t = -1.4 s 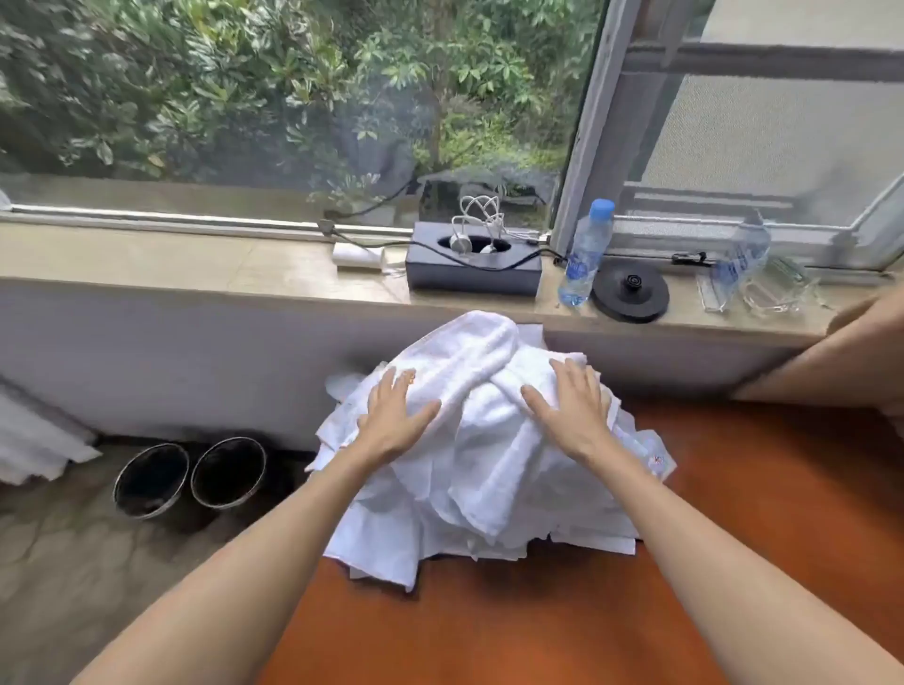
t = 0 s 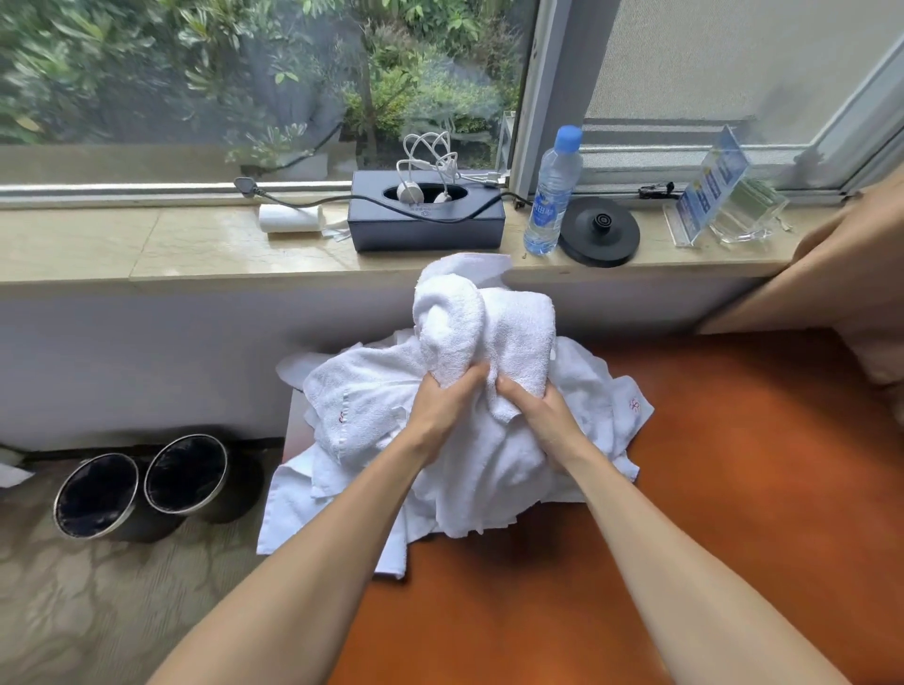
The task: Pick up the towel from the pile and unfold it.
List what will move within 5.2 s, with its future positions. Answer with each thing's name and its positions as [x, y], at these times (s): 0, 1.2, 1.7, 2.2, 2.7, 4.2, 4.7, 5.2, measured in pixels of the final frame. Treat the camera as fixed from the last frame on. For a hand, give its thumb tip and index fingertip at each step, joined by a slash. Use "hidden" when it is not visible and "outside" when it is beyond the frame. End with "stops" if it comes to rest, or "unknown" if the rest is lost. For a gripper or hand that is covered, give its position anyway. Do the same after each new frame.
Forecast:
bundle of white towels: [483, 388] [700, 418] outside [879, 412] [774, 434] [794, 432] stops
bundle of white towels with red flowers: [360, 417] [360, 417] [360, 417] [360, 417] [360, 417] [360, 417] [360, 417] [461, 423]
left hand: [489, 367]/[485, 363] outside outside outside [870, 421]/[834, 384] [492, 503]/[457, 452] [435, 428]/[390, 395] [434, 399]/[355, 384]
right hand: [497, 379]/[497, 362] outside/[858, 411] outside outside outside [583, 467]/[583, 411] [548, 386]/[570, 339] [525, 387]/[571, 357]

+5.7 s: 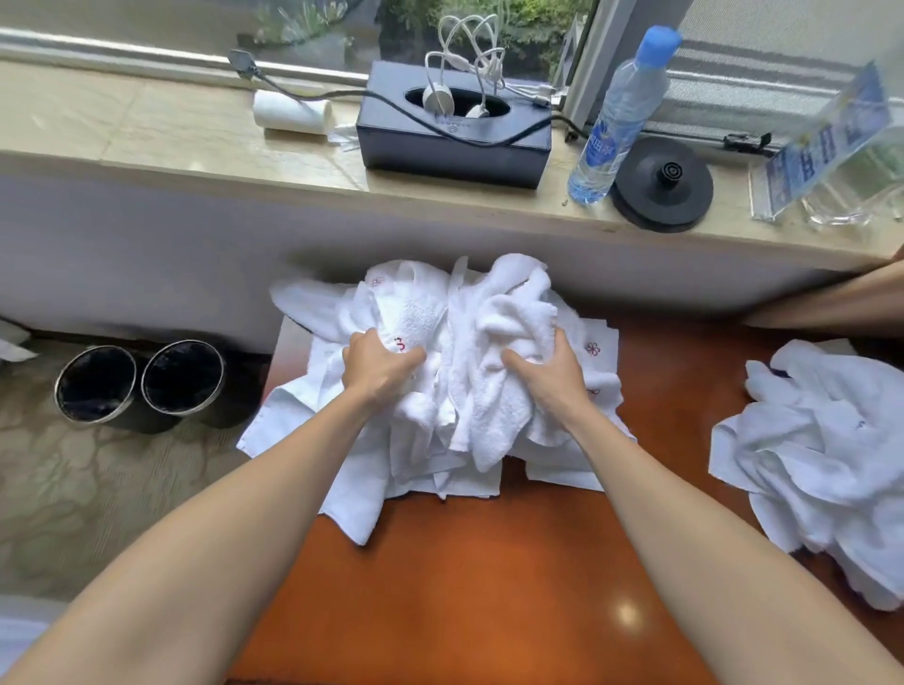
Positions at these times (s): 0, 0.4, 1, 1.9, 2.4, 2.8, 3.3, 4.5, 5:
bundle of white towels with red flowers: [455, 367] [454, 368] [459, 370] [480, 368] [550, 393] [675, 453] [881, 514] [778, 482] [770, 475]
left hand: [419, 350]/[398, 358] [407, 314]/[373, 329] [437, 332]/[393, 324] [476, 344]/[450, 322] [589, 403]/[554, 380] [781, 517]/[718, 437] outside [806, 459]/[783, 460] [853, 548]/[802, 486]
right hand: [503, 350]/[531, 326] [507, 336]/[555, 324] [501, 333]/[514, 332] [552, 357]/[552, 352] [682, 408]/[664, 391] [890, 531]/[853, 504] outside outside outside

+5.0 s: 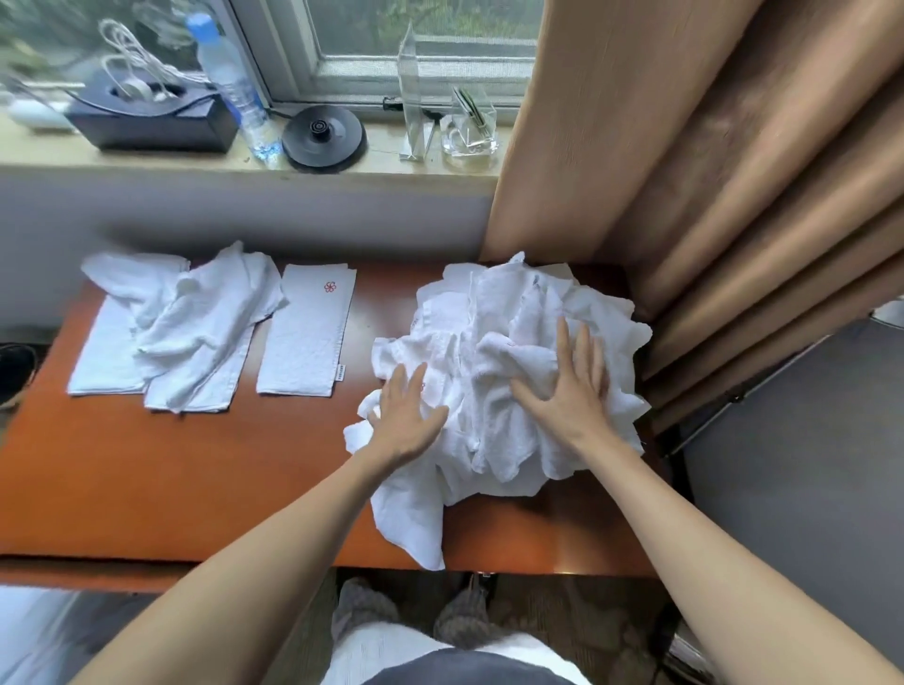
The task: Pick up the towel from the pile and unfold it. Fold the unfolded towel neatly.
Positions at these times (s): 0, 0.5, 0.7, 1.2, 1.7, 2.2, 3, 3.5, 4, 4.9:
white towel with blue flower: [198, 314] [198, 314] [198, 314] [198, 314] [198, 314] [198, 314] [188, 318] [184, 312] [162, 293] [178, 248]
left hand: [443, 406]/[422, 365] [439, 420]/[427, 379] [425, 420]/[422, 369] [355, 422]/[350, 367] [151, 410]/[150, 361] [104, 377]/[106, 340] [103, 342]/[125, 317] [106, 326]/[122, 314] [75, 283]/[77, 272] [78, 207]/[53, 184]
right hand: [507, 381]/[564, 318] [470, 407]/[479, 357] [470, 411]/[481, 356] [402, 395]/[410, 341] [200, 391]/[215, 339] [179, 370]/[177, 322] [194, 355]/[179, 346] [175, 331]/[163, 322] [160, 311]/[151, 294] [155, 248]/[142, 219]

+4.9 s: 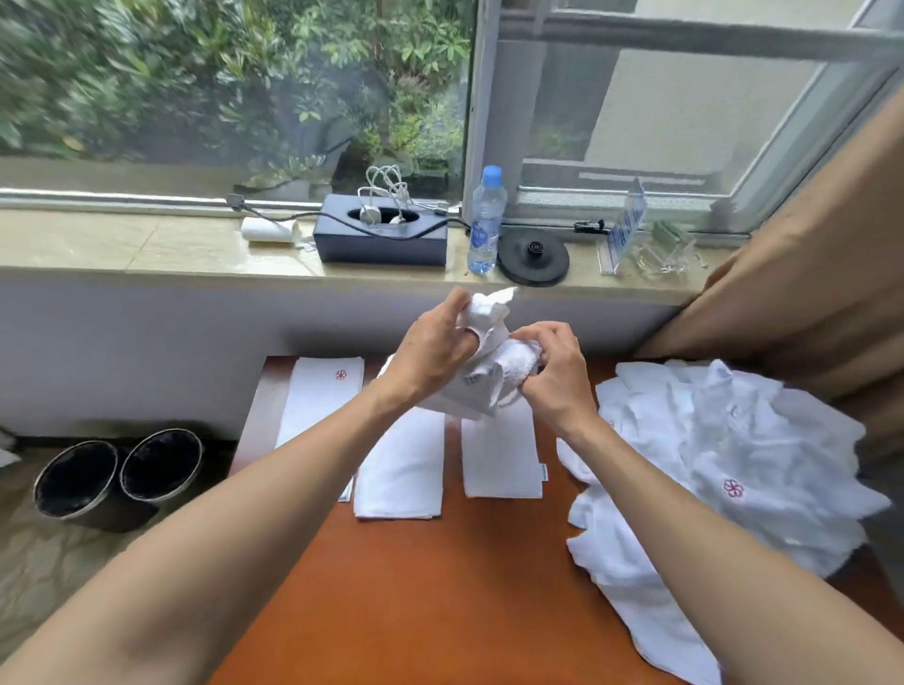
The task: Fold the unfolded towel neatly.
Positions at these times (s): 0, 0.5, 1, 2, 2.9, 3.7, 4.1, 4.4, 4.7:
white towel with blue flower: [483, 360] [705, 410] [854, 424] [757, 424] [885, 408] outside outside outside outside
left hand: [463, 333]/[467, 316] [811, 387]/[807, 365] outside [848, 446]/[829, 406] outside outside outside outside outside
right hand: [518, 368]/[511, 342] [835, 419]/[840, 392] outside [852, 457]/[827, 393] outside outside outside outside outside

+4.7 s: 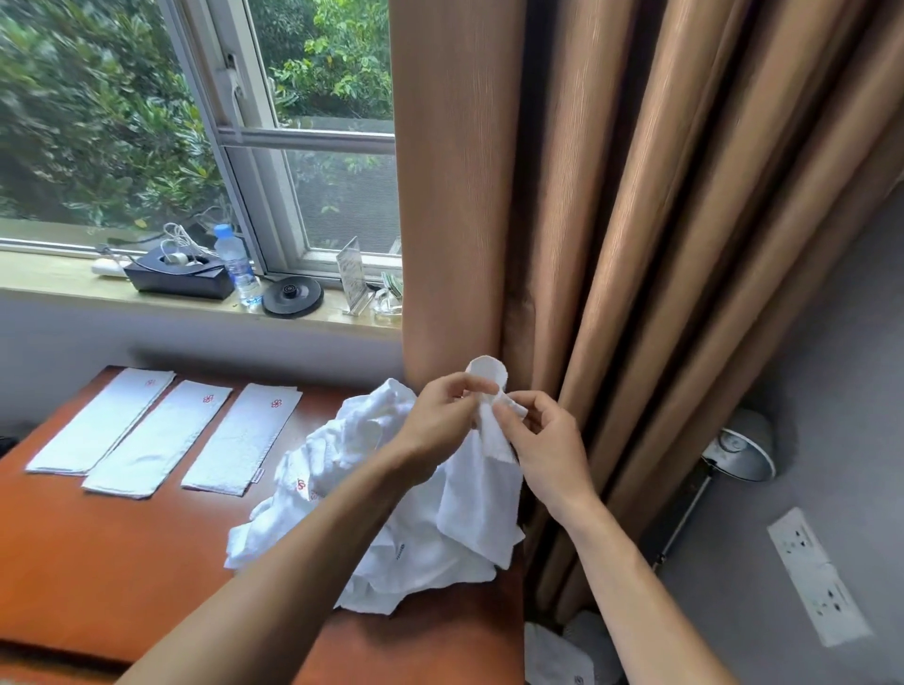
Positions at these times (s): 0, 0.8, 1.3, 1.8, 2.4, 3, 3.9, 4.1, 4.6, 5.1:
white towel with blue flower: [483, 473] [475, 486] [473, 493] [472, 492] [384, 446] [98, 472] outside outside outside outside
left hand: [471, 409]/[495, 397] [491, 416]/[489, 415] [489, 423]/[487, 422] [492, 407]/[504, 419] [357, 353]/[366, 357] outside outside outside outside outside
right hand: [496, 400]/[496, 404] [516, 423]/[498, 417] [507, 433]/[483, 420] [498, 422]/[510, 400] [415, 389]/[432, 382] [98, 389]/[82, 390] outside outside outside outside

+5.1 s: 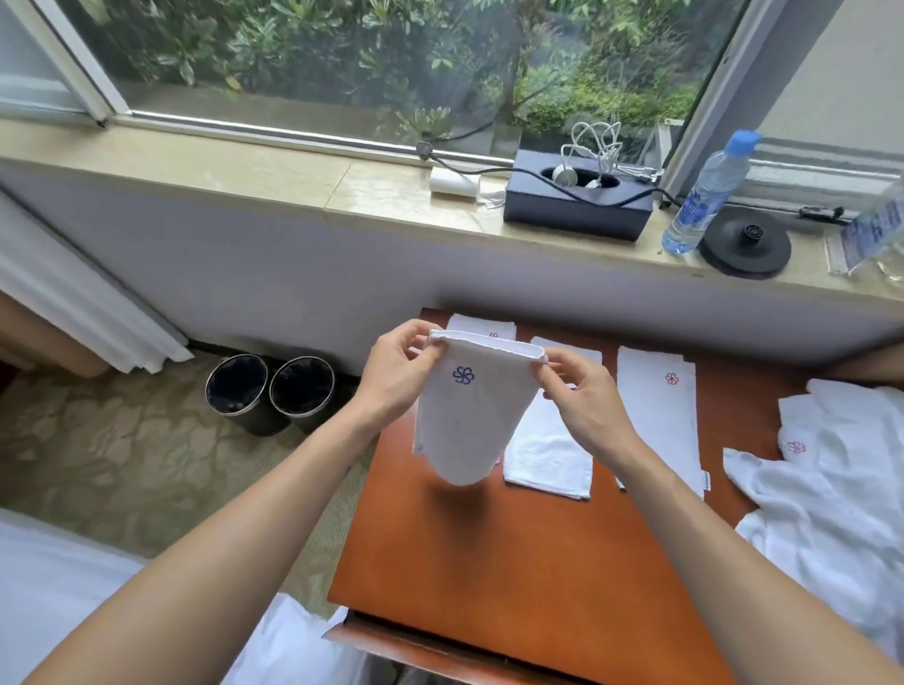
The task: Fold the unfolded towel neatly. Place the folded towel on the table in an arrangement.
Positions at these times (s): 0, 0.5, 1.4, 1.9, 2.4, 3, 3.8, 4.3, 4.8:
white towel with blue flower: [473, 403] [473, 380] [478, 384] [468, 385] [466, 387] [454, 391] stops
folded white towel with red flower: [661, 417] [661, 417] [661, 417] [661, 417] [661, 417] [661, 417] [647, 419] [633, 414] [606, 420]
left hand: [444, 337]/[446, 341] [450, 303]/[453, 305] [453, 381]/[460, 363] [443, 403]/[446, 375] [442, 422]/[446, 393] [503, 426]/[514, 393] [543, 433]/[560, 408] [556, 447]/[567, 416] [630, 495]/[646, 457]
right hand: [535, 357]/[523, 357] [512, 309]/[506, 314] [502, 383]/[502, 354] [483, 399]/[488, 371] [486, 435]/[487, 411] [525, 451]/[552, 414] [619, 446]/[636, 420] [608, 445]/[624, 420] [695, 512]/[717, 480]

